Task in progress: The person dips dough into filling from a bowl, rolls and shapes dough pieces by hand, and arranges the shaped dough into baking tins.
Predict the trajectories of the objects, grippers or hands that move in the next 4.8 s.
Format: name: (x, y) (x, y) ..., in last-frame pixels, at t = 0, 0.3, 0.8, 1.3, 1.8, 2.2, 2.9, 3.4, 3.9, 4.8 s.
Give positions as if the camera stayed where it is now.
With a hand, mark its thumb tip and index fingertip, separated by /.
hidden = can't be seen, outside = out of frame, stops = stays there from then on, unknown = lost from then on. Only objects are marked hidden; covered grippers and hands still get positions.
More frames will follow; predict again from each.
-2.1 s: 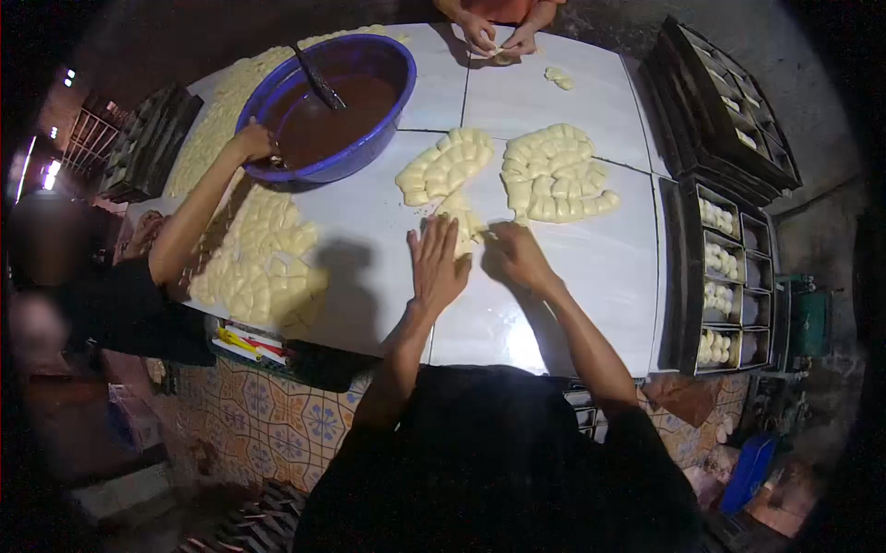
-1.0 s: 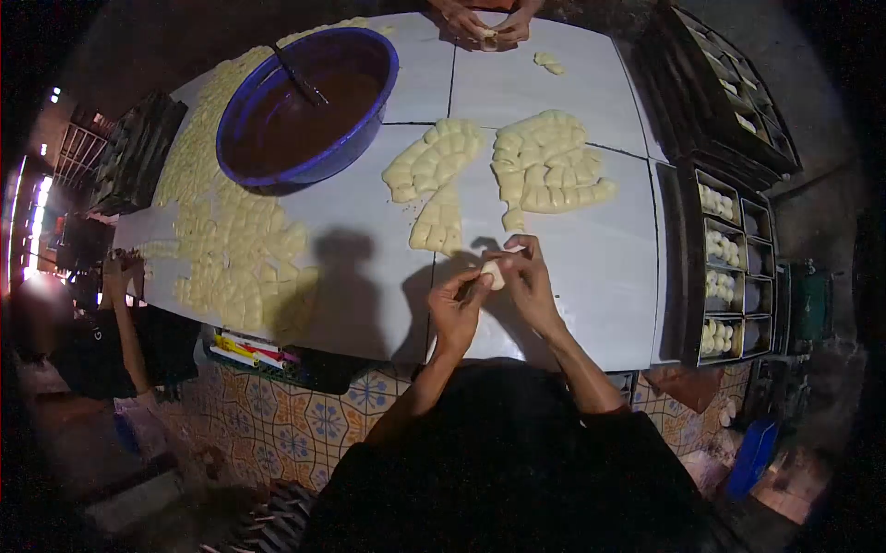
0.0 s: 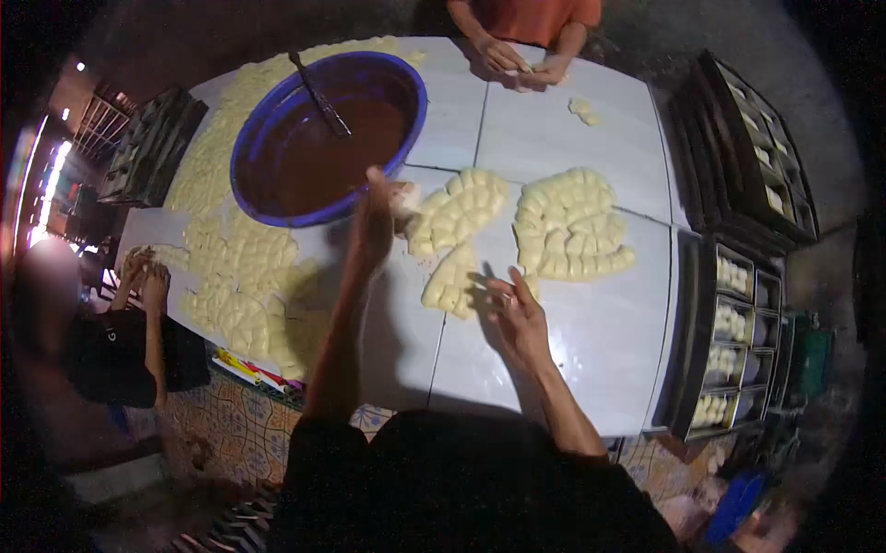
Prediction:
small pale dough piece: (406, 199) (492, 316) (501, 380) (492, 367) hidden hidden (491, 364) stops
small pale dough piece: hidden hidden (544, 368) (544, 368) (506, 363) (496, 352) (385, 198) (483, 346) (489, 381) hidden
small pale dough piece: (528, 288) (528, 288) (528, 288) (528, 288) (528, 288) (528, 288) (528, 288) (528, 288) (528, 288) (484, 324)
left hand: (380, 176)/(415, 199) (486, 332)/(483, 305) (501, 375)/(497, 371) (477, 383)/(482, 360) (496, 370)/(495, 351) (444, 347)/(488, 343) (363, 162)/(403, 198) (478, 359)/(481, 332) (489, 385)/(487, 367) (454, 341)/(455, 323)
right hand: (510, 297)/(501, 272) (501, 337)/(497, 324) (505, 377)/(509, 356) (506, 384)/(503, 351) (504, 372)/(501, 352) (487, 370)/(479, 324) (502, 304)/(505, 272) (490, 362)/(488, 343) (496, 374)/(502, 343) (484, 337)/(488, 321)

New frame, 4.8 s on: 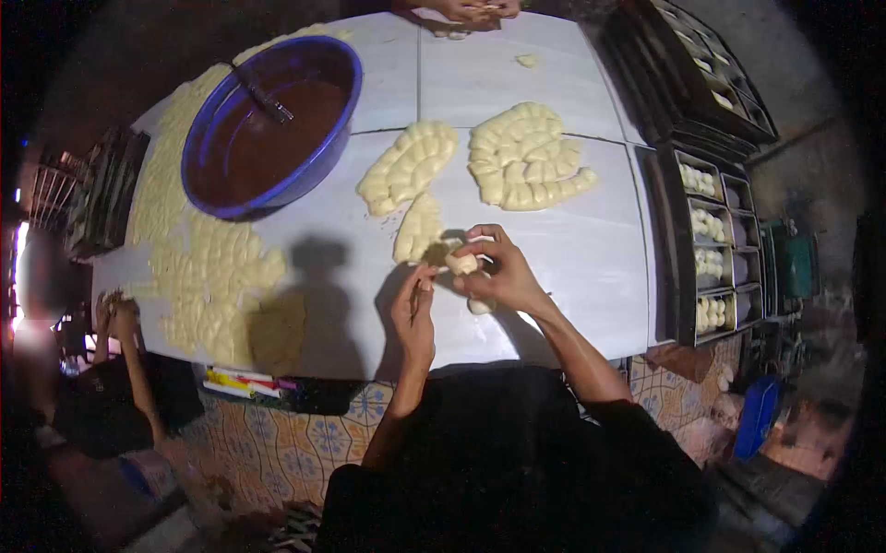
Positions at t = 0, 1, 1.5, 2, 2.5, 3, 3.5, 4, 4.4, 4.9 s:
small pale dough piece: (461, 260) (298, 151) (439, 230) (498, 305) (504, 326) (506, 301) stops
small pale dough piece: hidden hidden hidden hidden (434, 213) (423, 201) (523, 185) (484, 288) (478, 296) (301, 155)
left hand: (434, 283)/(431, 266) (298, 99)/(308, 144) (412, 220)/(424, 212) (491, 296)/(491, 291) (483, 316)/(480, 300) (451, 253)/(425, 220) (457, 238)/(457, 224) (470, 282)/(474, 263) (425, 286)/(462, 271) (300, 100)/(313, 142)
right hand: (464, 271)/(463, 254) (467, 240)/(449, 204) (459, 232)/(449, 229) (497, 306)/(493, 292) (507, 334)/(504, 292) (442, 215)/(435, 200) (515, 226)/(509, 201) (485, 295)/(478, 272) (457, 311)/(446, 263) (481, 243)/(484, 189)

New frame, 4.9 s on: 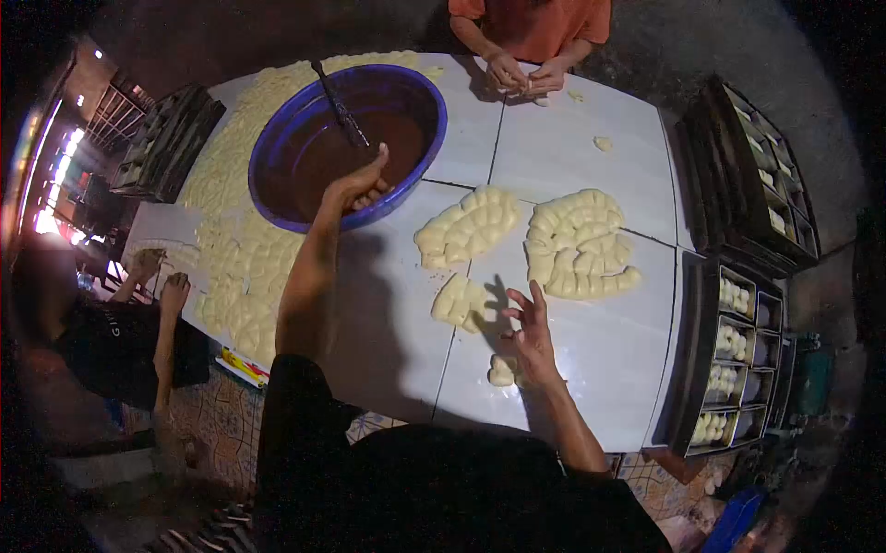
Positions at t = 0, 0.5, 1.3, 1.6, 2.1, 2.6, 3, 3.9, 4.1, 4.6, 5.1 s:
small pale dough piece: (371, 194) (488, 315) (517, 411) (529, 370) hidden hidden hidden hidden hidden hidden (530, 366)
small pale dough piece: hidden hidden hidden (481, 310) (489, 314) (531, 371) (514, 348) (493, 308) (508, 352) (533, 406) (544, 384)
left hand: (381, 138)/(385, 180) (464, 301)/(480, 290) (516, 398)/(512, 379) (456, 353)/(457, 349) (474, 327)/(448, 280) (527, 375)/(525, 361) (402, 348)/(498, 323) (480, 312)/(483, 289) (499, 357)/(500, 330) (533, 401)/(532, 387) (430, 343)/(434, 332)
right hand: (517, 336)/(534, 279) (499, 330)/(497, 320) (518, 397)/(512, 373) (534, 374)/(530, 353) (486, 311)/(490, 304) (530, 362)/(536, 344) (512, 375)/(501, 303) (501, 328)/(499, 315) (515, 358)/(514, 344) (543, 393)/(555, 365) (558, 392)/(567, 353)

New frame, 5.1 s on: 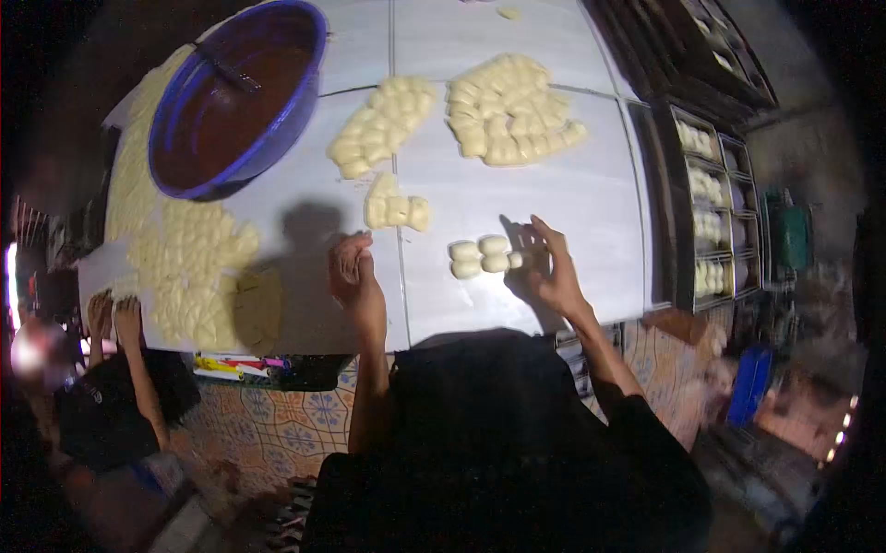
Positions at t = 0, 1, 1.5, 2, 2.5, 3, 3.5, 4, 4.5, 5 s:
small pale dough piece: (418, 213) (456, 253) (273, 85) (392, 168) (473, 235) (504, 284) (521, 244) stops
small pale dough piece: hidden hidden hidden hidden hidden hidden (398, 212) (415, 279) (548, 262) (449, 254)
left hand: (371, 252)/(371, 238) (456, 251)/(459, 244) (246, 71)/(270, 82) (322, 132)/(371, 142) (470, 246)/(472, 228) (508, 280)/(504, 272) (380, 242)/(381, 231) (375, 238)/(373, 196) (430, 253)/(436, 235) (449, 245)/(446, 241)
right hand: (534, 266)/(529, 218) (466, 239)/(449, 216) (456, 213)/(447, 147) (439, 183)/(427, 173) (488, 242)/(485, 219) (509, 277)/(505, 237) (529, 239)/(518, 218) (413, 288)/(413, 276) (552, 267)/(552, 246) (457, 229)/(442, 217)

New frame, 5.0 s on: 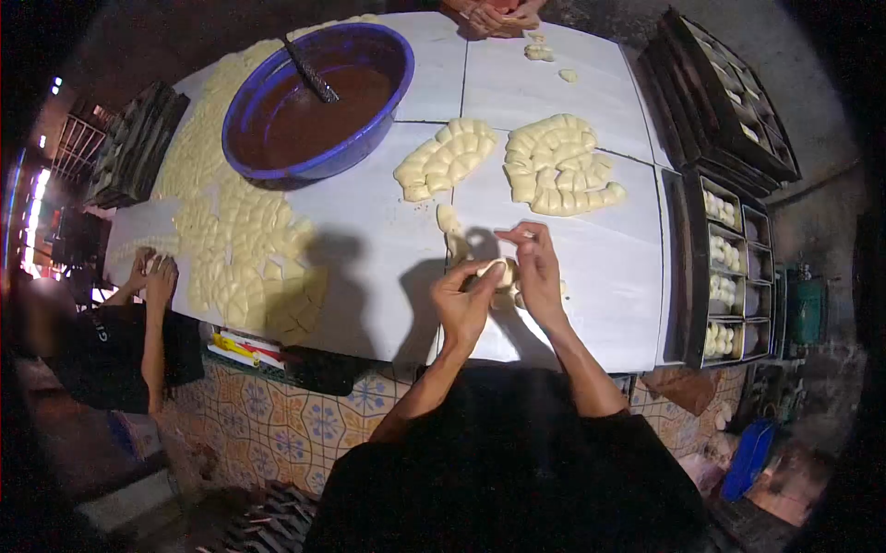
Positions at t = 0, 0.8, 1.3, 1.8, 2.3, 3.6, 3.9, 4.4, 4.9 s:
small pale dough piece: (500, 272) (361, 126) (479, 226) (536, 306) (575, 301) stops
small pale dough piece: (455, 245) (455, 245) (455, 245) (455, 245) (455, 245) (510, 287) (472, 199) (373, 105) (490, 251)
left hand: (497, 268)/(495, 265) (363, 88)/(356, 112) (473, 239)/(474, 219) (535, 296)/(516, 272) (494, 270)/(493, 255) (494, 279)/(501, 272) (369, 177)/(454, 161) (368, 84)/(370, 114) (494, 262)/(488, 233)
right hand: (508, 254)/(496, 243) (482, 222)/(496, 175) (489, 252)/(485, 227) (543, 294)/(537, 282) (575, 315)/(590, 275) (489, 290)/(482, 266) (526, 256)/(510, 197) (499, 221)/(494, 195) (504, 269)/(502, 244)

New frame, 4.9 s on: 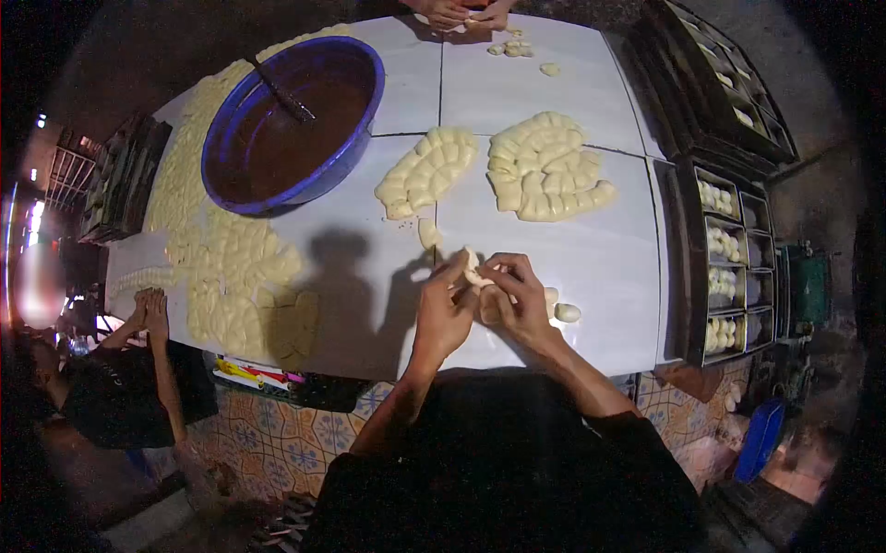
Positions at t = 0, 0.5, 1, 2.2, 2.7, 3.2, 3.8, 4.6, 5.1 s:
small pale dough piece: (493, 314) (495, 314) (497, 314) (727, 341) (755, 334) stops
small pale dough piece: (493, 299) (494, 299) (496, 300) (728, 332) (756, 324) stops
small pale dough piece: hidden hidden (526, 316) (741, 347) (762, 338) stops
small pale dough piece: hidden hidden (522, 296) (730, 332) (753, 324) stops
small pale dough piece: hidden hidden (546, 313) (739, 344) (756, 336) (761, 330) stops
small pale dough piece: (551, 296) (549, 296) (547, 296) (736, 331) (757, 322) stops
small pale dough piece: (568, 312) (569, 315) (570, 317) (743, 344) (759, 335) (765, 328) stops
small pale dough piece: (475, 270) (519, 310) (572, 302) (741, 332) (758, 321) stops
small pale dough piece: (429, 234) (429, 234) (429, 234) (429, 234) (429, 234) (429, 234) (429, 234) (497, 297) (323, 126)
left hand: (478, 284)/(470, 254) (519, 315)/(510, 300) (522, 325)/(515, 285) (736, 352)/(740, 328) (756, 345)/(766, 322) (739, 351)/(748, 330) (455, 337)/(458, 328) (484, 300)/(489, 287) (318, 102)/(336, 114)
right hand: (489, 291)/(485, 266) (527, 311)/(525, 285) (575, 313)/(571, 288) (747, 358)/(755, 318) (769, 334)/(776, 304) (778, 340)/(785, 321) (481, 288)/(470, 267) (502, 306)/(480, 287) (512, 269)/(496, 205)

